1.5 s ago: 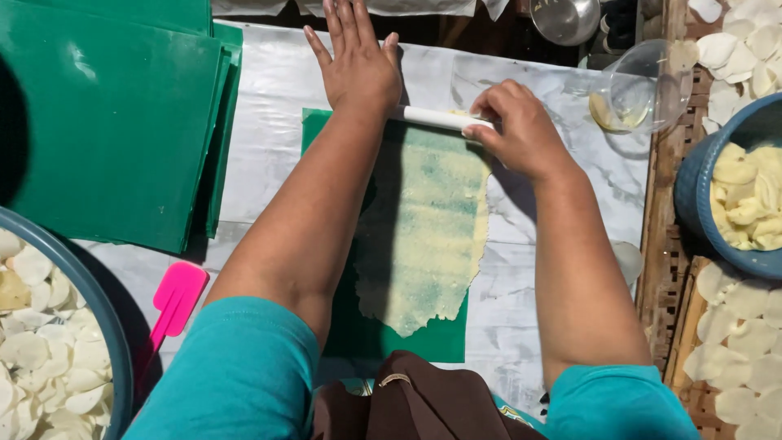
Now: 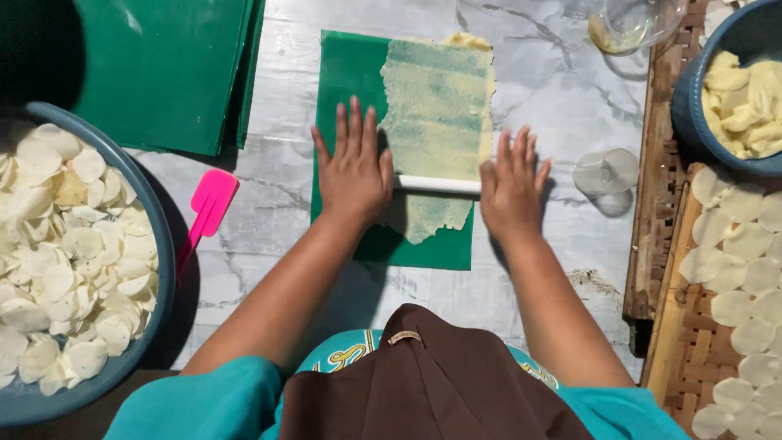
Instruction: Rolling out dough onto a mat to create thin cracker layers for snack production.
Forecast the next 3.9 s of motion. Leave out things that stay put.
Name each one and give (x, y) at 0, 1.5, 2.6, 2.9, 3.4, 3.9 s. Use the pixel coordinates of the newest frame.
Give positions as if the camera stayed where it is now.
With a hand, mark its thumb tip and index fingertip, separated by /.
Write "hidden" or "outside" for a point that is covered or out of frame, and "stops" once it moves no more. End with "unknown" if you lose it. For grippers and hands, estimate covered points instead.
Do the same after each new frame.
white rolling pin: (437, 186) (434, 270) (428, 243) stops
left hand: (390, 153)/(372, 110) (376, 267)/(392, 253) (365, 253)/(379, 235) stops
right hand: (483, 162)/(504, 130) (469, 284)/(470, 262) (715, 93)/(741, 79) outside (754, 149)/outside outside

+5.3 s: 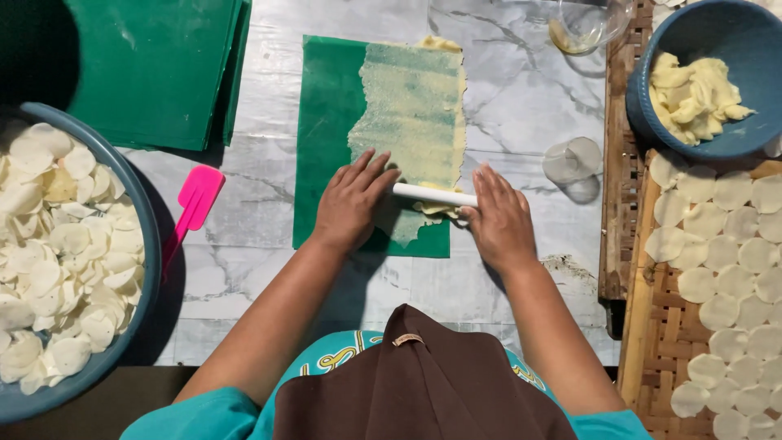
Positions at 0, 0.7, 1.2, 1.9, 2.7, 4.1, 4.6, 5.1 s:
white rolling pin: (428, 194) (431, 191) (431, 172) (433, 196) (432, 195) (428, 233) (423, 245) (428, 237)
small lump of yellow dough: (441, 209) (437, 198) (440, 196) (438, 205) (438, 208) (437, 232) (431, 247) (432, 246)
left hand: (392, 190)/(396, 174) (396, 180)/(391, 147) (399, 131)/(387, 98) (398, 182)/(389, 148) (395, 142)/(382, 104) (387, 198)/(378, 161) (387, 228)/(379, 190) (390, 202)/(379, 166)
right hand: (464, 206)/(476, 172) (459, 188)/(479, 161) (462, 137)/(485, 108) (465, 212)/(480, 178) (475, 152)/(496, 125) (477, 218)/(479, 209) (468, 244)/(483, 214) (469, 221)/(478, 235)

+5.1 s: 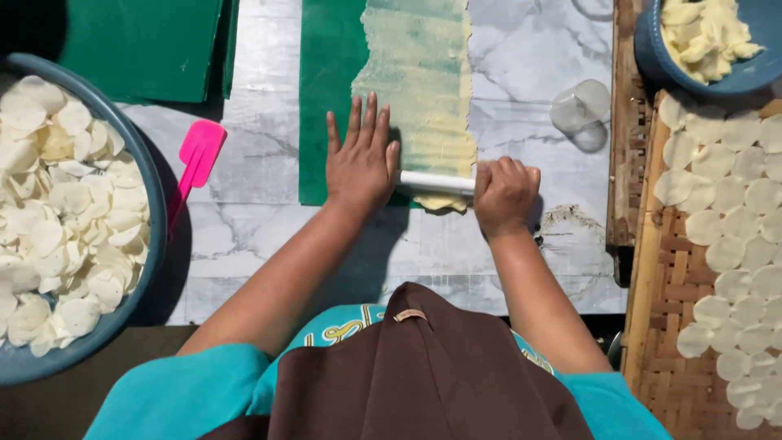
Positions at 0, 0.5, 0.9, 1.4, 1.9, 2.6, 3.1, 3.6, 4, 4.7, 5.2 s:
white rolling pin: (437, 182) (434, 171) (430, 204) (432, 180) (438, 132) (429, 96) (435, 71) (428, 40) (427, 29) (424, 1) outside
small lump of yellow dough: (442, 192) (440, 169) hidden hidden hidden hidden hidden hidden hidden hidden hidden
left hand: (399, 145)/(386, 109) (393, 117)/(380, 75) (396, 190)/(383, 151) (389, 185)/(381, 148) (394, 79)/(382, 37) (392, 61)/(378, 18) (400, 62)/(385, 19) outside (396, 11)/outside unknown
right hand: (479, 165)/(488, 181) (475, 128)/(493, 91) (464, 200)/(478, 167) (462, 193)/(485, 161) (469, 78)/(487, 43) (458, 63)/(477, 31) (454, 65)/(478, 29) outside (449, 11)/outside unknown

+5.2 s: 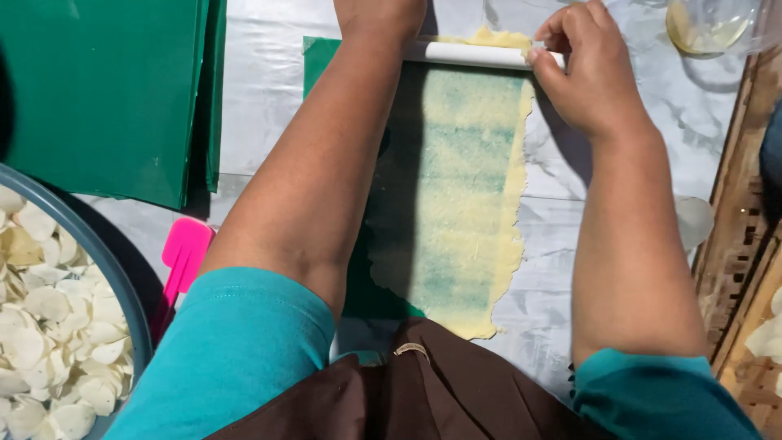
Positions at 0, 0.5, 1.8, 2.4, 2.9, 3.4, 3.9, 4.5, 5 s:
white rolling pin: (464, 54) (459, 55) (446, 336) (453, 362) (443, 347) stops
right hand: (536, 49)/(540, 37) (579, 104)/(552, 82) (482, 343)/(496, 312) (510, 385)/(505, 357) outside outside outside outside outside

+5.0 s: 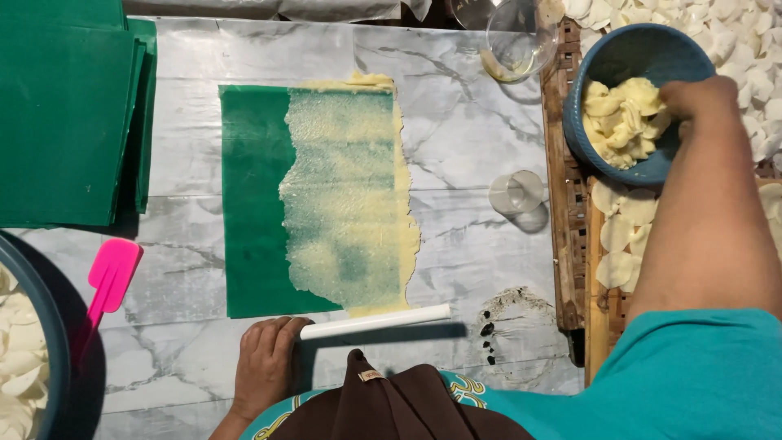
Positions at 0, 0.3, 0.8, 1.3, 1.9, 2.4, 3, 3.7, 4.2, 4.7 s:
white rolling pin: (368, 323) (369, 324) (368, 324) (339, 311) (219, 313) (275, 209) (305, 195) (310, 189) (309, 183) (309, 209)
long lump of yellow dough: hidden (665, 88) (692, 66) (449, 134) (259, 190) (257, 187) (263, 181) (262, 174) (266, 176) (264, 182)
left hand: (293, 341)/(303, 320) (291, 342)/(303, 320) (291, 342)/(303, 322) (264, 356)/(268, 329) (162, 387)/(150, 360) (230, 228)/(222, 203) (247, 178)/(225, 142) (248, 183)/(227, 151) (242, 153)/(217, 118) (250, 214)/(227, 179)
right hand: (663, 90)/(690, 98) (699, 68)/(699, 80) (712, 62)/(712, 62) (478, 145)/(470, 126) (271, 189)/(281, 189) (315, 220)/(296, 194) (310, 199)/(324, 161) (318, 196)/(311, 179) (295, 161)/(312, 124) (338, 218)/(324, 196)

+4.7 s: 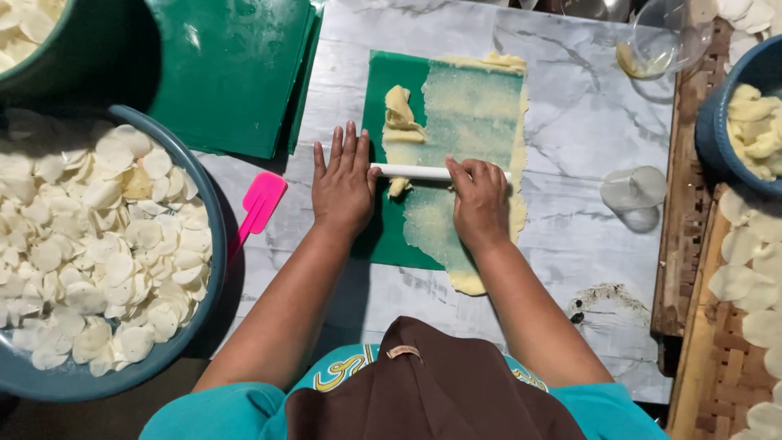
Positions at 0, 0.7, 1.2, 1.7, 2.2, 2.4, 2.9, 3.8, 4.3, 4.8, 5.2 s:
white rolling pin: (431, 172) (438, 132) (461, 152) (438, 116) (445, 128) (437, 132) (434, 140) (434, 148) (427, 177) (422, 173) (419, 208)
left hand: (380, 168)/(364, 135) (391, 81)/(377, 71) (425, 101)/(430, 91) (391, 94)/(383, 63) (386, 102)/(375, 71) (385, 100)/(375, 68) (383, 118)/(374, 83) (380, 94)/(368, 54) (376, 160)/(366, 129) (372, 137)/(361, 99) (369, 207)/(362, 171)
right hand: (455, 186)/(448, 163) (434, 127)/(455, 97) (468, 160)/(466, 146) (437, 124)/(446, 89) (451, 137)/(446, 105) (431, 124)/(450, 91) (434, 140)/(453, 105) (439, 104)/(459, 75) (444, 192)/(438, 168) (424, 157)/(438, 124) (431, 226)/(434, 193)

